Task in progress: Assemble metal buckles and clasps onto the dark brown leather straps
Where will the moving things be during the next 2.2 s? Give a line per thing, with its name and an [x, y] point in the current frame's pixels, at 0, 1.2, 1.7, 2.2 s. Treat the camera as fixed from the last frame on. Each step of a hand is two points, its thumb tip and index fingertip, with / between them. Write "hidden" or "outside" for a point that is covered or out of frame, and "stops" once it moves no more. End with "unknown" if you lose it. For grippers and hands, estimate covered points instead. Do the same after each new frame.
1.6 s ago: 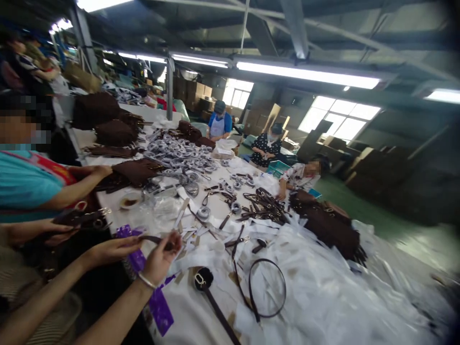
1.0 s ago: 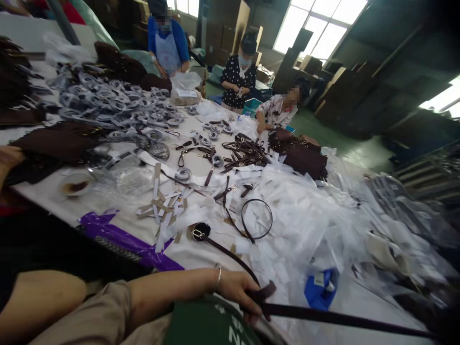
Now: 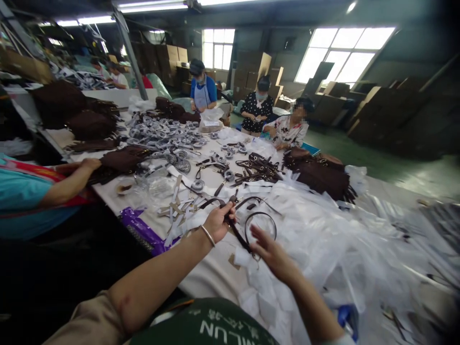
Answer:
long dark brown leather strap: [241, 238] [259, 258] [323, 275] [272, 289]
short brown leather buckle tab: [230, 206] hidden hidden [179, 249]
left hand: [233, 202]/[236, 205] [212, 272]/[212, 270] unknown
right hand: [256, 243]/[256, 228] [304, 241]/[299, 242] outside [430, 264]/[417, 263]

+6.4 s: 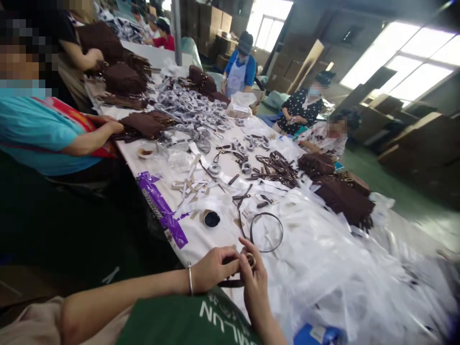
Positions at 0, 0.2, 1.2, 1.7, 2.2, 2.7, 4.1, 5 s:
long dark brown leather strap: [231, 282] [241, 280] [288, 265] [291, 270] [291, 269] [292, 269] [312, 293] [310, 274]
left hand: [247, 262]/[245, 270] [255, 262]/[250, 271] [263, 266]/[258, 272] [266, 270]/[260, 272] [266, 271]/[257, 274] [268, 271]/[258, 274] [274, 267]/[265, 270] [279, 261]/[268, 266]

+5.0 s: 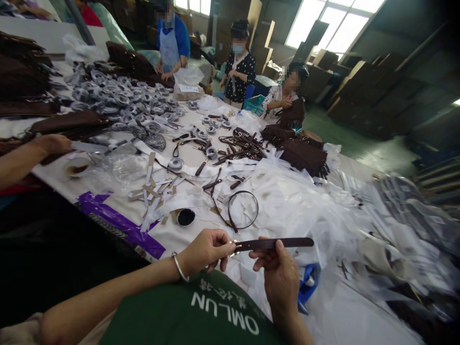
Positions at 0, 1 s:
right hand: [278, 244]/[262, 240] [256, 248]/[249, 243]

